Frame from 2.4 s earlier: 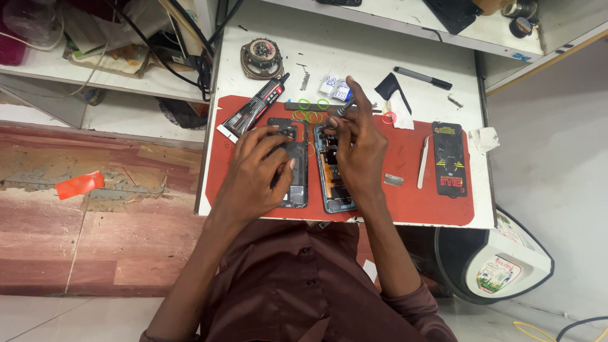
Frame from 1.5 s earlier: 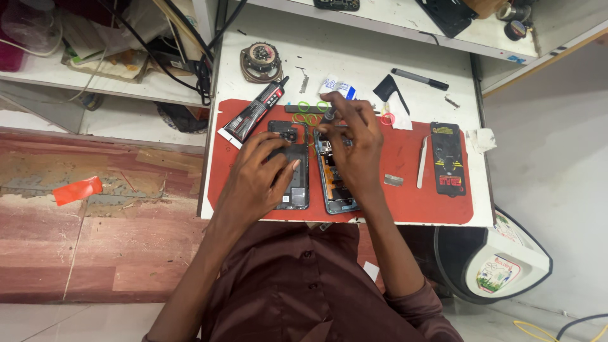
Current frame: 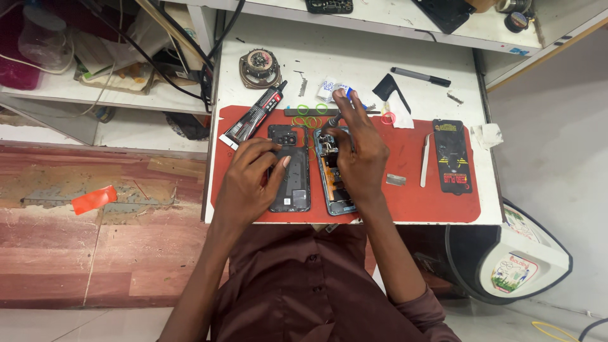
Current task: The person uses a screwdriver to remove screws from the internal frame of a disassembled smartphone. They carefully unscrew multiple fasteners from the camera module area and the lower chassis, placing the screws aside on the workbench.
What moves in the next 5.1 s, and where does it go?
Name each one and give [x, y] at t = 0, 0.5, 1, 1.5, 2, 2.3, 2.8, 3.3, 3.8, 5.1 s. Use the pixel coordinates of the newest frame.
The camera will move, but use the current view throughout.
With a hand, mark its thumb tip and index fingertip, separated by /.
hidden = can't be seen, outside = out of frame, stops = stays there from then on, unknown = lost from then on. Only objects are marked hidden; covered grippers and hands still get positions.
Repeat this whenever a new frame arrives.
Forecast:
silver precision screwdriver: [333, 122] [334, 121] [333, 125] [333, 119] [394, 142] [386, 190] [378, 192] [387, 168] [376, 172] [358, 174]
opened blue smartphone with exposed internals: [335, 171] [335, 171] [335, 171] [336, 171] [340, 170] [340, 170] [336, 156] stops
left hand: [286, 162]/[277, 165] [294, 161]/[284, 162] [314, 149]/[309, 132] [317, 148]/[313, 128] [296, 154]/[290, 149] [294, 169]/[272, 173] [289, 166]/[277, 165] [343, 202]/[339, 183] [345, 201]/[343, 179] [356, 177]/[362, 168]
right hand: [342, 129]/[340, 96] [344, 127]/[346, 92] [357, 135]/[341, 97] [336, 128]/[342, 93] [390, 143]/[424, 114] [358, 220]/[367, 177] [344, 202]/[364, 172] [383, 171]/[415, 137] [371, 175]/[394, 144] [384, 180]/[358, 161]

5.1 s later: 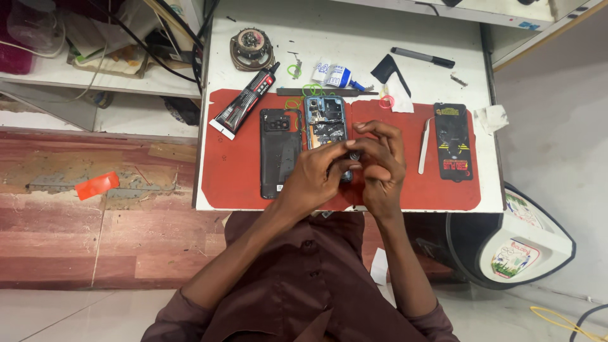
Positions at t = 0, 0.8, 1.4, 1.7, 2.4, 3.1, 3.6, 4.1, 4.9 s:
silver precision screwdriver: [351, 157] [360, 154] [355, 158] [352, 157] [354, 156] [356, 158] [369, 154] [386, 152] [377, 158]
left hand: [350, 160]/[356, 151] [355, 181]/[342, 164] [350, 184]/[339, 158] [348, 184]/[338, 159] [351, 184]/[337, 159] [352, 184]/[339, 162] [347, 188]/[334, 170] [295, 167]/[283, 164] [339, 187]/[336, 167]
right hand: [376, 162]/[350, 143] [349, 158]/[360, 133] [376, 150]/[362, 131] [372, 154]/[352, 138] [381, 151]/[363, 123] [361, 164]/[363, 131] [368, 157]/[393, 123] [382, 153]/[406, 121] [374, 161]/[397, 132]

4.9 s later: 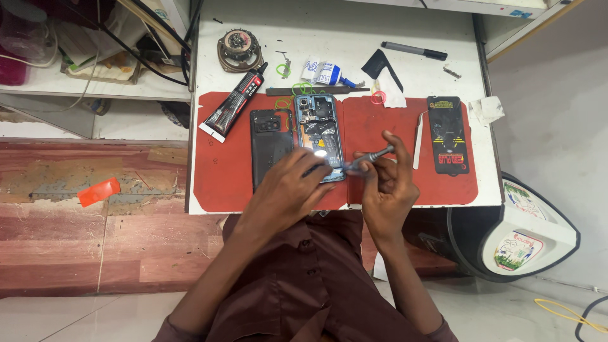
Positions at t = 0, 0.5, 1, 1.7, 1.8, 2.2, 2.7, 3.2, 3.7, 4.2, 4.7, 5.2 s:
silver precision screwdriver: [369, 159] [371, 155] [364, 145] [372, 145] [371, 142] [362, 141] [379, 155] [370, 162] [347, 165] [351, 164] [344, 171] [342, 173]
opened blue smartphone with exposed internals: [319, 139] [321, 138] [320, 138] [320, 133] [318, 130] [311, 129] [310, 137] [310, 135] [314, 129] [319, 134] [323, 135] [317, 139]
left hand: [332, 189]/[328, 169] [334, 186]/[331, 168] [334, 186]/[333, 176] [335, 182]/[332, 167] [335, 181]/[331, 166] [333, 182]/[325, 166] [328, 194]/[326, 177] [321, 191]/[328, 174] [332, 180]/[332, 154] [341, 183]/[342, 156] [346, 168]/[359, 160] [348, 175]/[355, 159]
right hand: [365, 162]/[388, 132] [370, 153]/[391, 126] [357, 145]/[377, 111] [362, 143]/[389, 112] [363, 141]/[391, 109] [355, 137]/[380, 105] [372, 151]/[400, 119] [358, 163]/[388, 132] [344, 169]/[350, 152] [372, 162]/[354, 153] [361, 189]/[347, 160] [373, 194]/[352, 157]

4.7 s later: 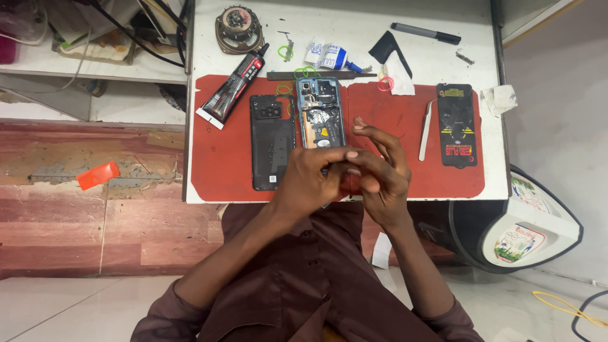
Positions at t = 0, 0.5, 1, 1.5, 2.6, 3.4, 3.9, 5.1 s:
left hand: [346, 161]/[360, 152] [348, 168]/[355, 151] [360, 177]/[354, 158] [352, 169]/[356, 156] [331, 183]/[334, 153] [334, 177]/[339, 155] [333, 175]/[335, 154] [333, 176]/[334, 153]
right hand: [361, 185]/[347, 153] [374, 190]/[352, 150] [376, 170]/[357, 149] [363, 174]/[352, 151] [372, 158]/[359, 141] [345, 169]/[350, 156] [351, 165]/[355, 150] [354, 161]/[356, 140]

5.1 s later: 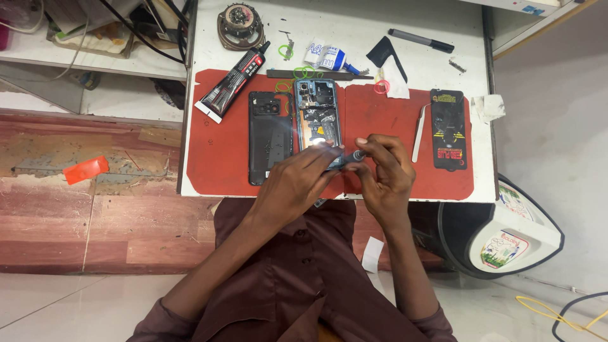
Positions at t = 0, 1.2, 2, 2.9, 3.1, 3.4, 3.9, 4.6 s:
left hand: [335, 173]/[336, 151] [333, 173]/[337, 147] [333, 174]/[338, 146] [347, 162]/[354, 143] [344, 163]/[360, 138] [331, 180]/[348, 157] [341, 155]/[362, 145] [350, 167]/[361, 141]
right hand: [355, 159]/[359, 138] [359, 161]/[362, 146] [363, 161]/[353, 148] [377, 184]/[356, 149] [382, 184]/[359, 146] [386, 180]/[361, 144] [382, 184]/[361, 143] [379, 180]/[357, 145]

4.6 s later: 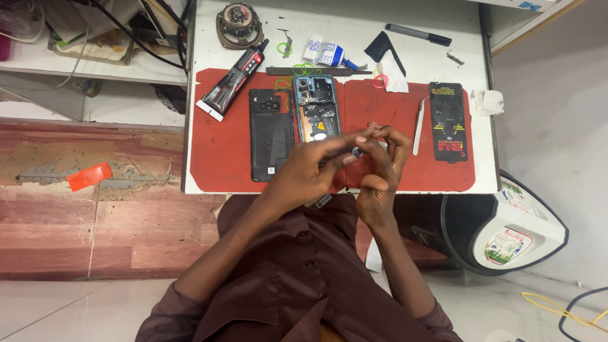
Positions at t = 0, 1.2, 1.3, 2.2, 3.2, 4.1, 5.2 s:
silver precision screwdriver: [350, 154] [354, 152] [360, 149] [381, 143] [389, 144] stops
left hand: [351, 161]/[361, 135] [329, 173]/[334, 152] [329, 174]/[334, 154] [338, 167]/[341, 154] [327, 171]/[341, 152] [335, 160]/[335, 152] [332, 173]/[338, 155]
right hand: [380, 172]/[357, 138] [367, 155]/[369, 133] [367, 151]/[376, 126] [377, 144]/[410, 118] [387, 147]/[424, 123] [380, 146]/[414, 120] [383, 148]/[419, 124]

